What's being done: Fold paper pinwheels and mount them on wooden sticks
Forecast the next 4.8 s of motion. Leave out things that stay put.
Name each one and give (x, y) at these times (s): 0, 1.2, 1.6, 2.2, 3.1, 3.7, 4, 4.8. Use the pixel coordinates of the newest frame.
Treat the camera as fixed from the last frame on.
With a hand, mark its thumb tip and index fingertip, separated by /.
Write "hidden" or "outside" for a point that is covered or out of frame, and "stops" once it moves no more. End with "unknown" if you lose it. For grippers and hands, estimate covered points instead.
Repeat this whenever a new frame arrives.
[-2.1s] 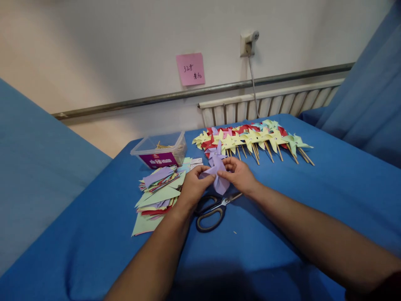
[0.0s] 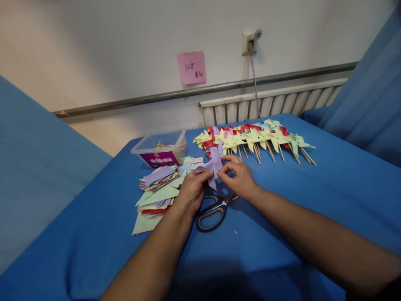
purple paper pinwheel: (213, 167) (215, 169) (215, 169) (215, 169) (219, 173) (220, 172) (205, 163) (185, 155)
left hand: (217, 172)/(214, 166) (218, 174)/(215, 171) (219, 174)/(216, 170) (219, 174)/(216, 171) (222, 178)/(218, 180) (221, 177)/(215, 182) (204, 167)/(200, 169) (185, 161)/(179, 162)
right hand: (220, 174)/(222, 177) (220, 174)/(223, 178) (220, 174)/(224, 179) (220, 174)/(225, 178) (219, 173)/(222, 166) (218, 172)/(223, 167) (226, 161)/(229, 159) (201, 181)/(200, 182)

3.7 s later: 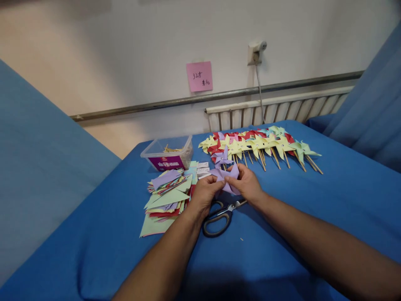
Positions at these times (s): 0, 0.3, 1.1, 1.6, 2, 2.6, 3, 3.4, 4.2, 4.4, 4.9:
purple paper pinwheel: (226, 176) (212, 168) (194, 160) (196, 161) (198, 162) (210, 164) (215, 165) (217, 166) (219, 168) stops
left hand: (228, 182)/(222, 186) (212, 171)/(207, 173) (193, 165)/(188, 166) (195, 166)/(190, 168) (197, 166)/(193, 166) (209, 168)/(204, 170) (212, 170)/(209, 172) (215, 170)/(211, 173) (217, 172)/(212, 176) stops
right hand: (224, 177)/(229, 171) (232, 166)/(235, 164) (208, 185)/(206, 186) (205, 184)/(201, 180) (206, 184)/(202, 181) (237, 187)/(236, 189) (237, 184)/(236, 185) (236, 185)/(235, 187) (235, 186)/(235, 189) (236, 187)/(235, 188) (239, 181)/(238, 183)

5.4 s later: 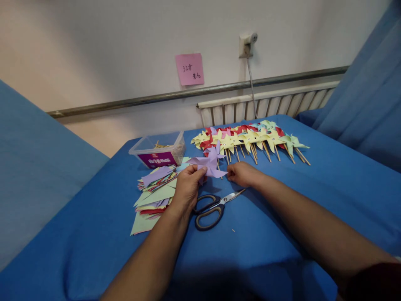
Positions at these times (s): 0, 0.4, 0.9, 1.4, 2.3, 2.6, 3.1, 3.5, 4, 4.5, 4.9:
right hand: (230, 178)/(229, 179) (230, 176)/(229, 177) (233, 178)/(229, 178) (232, 178)/(231, 179) (218, 169)/(217, 170) stops

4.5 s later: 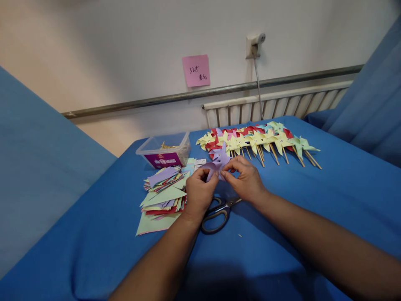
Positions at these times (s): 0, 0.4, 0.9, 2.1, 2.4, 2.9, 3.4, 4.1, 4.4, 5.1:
purple paper pinwheel: (217, 168) (217, 167) (217, 167) (219, 167) (219, 167) (222, 166) (222, 165) (215, 159) (213, 161) (216, 170)
left hand: (218, 173)/(216, 175) (218, 174)/(216, 173) (218, 174)/(216, 173) (220, 173)/(217, 174) (220, 173)/(217, 173) (223, 173)/(219, 174) (221, 172)/(216, 169) (223, 174)/(219, 167) (218, 170)/(216, 166) (219, 171)/(218, 172)
right hand: (224, 172)/(224, 173) (224, 172)/(224, 173) (223, 172)/(223, 174) (219, 173)/(219, 169) (220, 173)/(219, 170) (221, 170)/(222, 169) (222, 169)/(223, 167) (222, 175)/(214, 167) (223, 174)/(213, 168) (220, 170)/(222, 167)

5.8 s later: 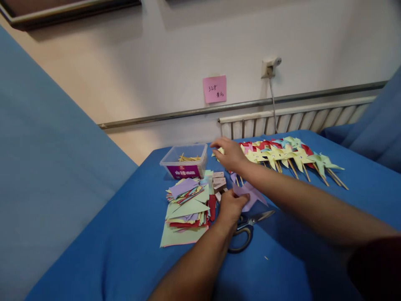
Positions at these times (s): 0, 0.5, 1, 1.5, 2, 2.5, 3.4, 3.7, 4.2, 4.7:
purple paper pinwheel: (251, 196) (247, 191) (244, 186) (240, 182) (237, 178) stops
wooden stick: hidden hidden hidden (245, 173) (245, 182) (252, 206) stops
right hand: (216, 151)/(211, 149) (194, 168)/(192, 164) (187, 146)/(187, 145) (246, 173)/(245, 177) (247, 183)/(246, 189) (243, 189)/(244, 194) (243, 191)/(244, 195) stops

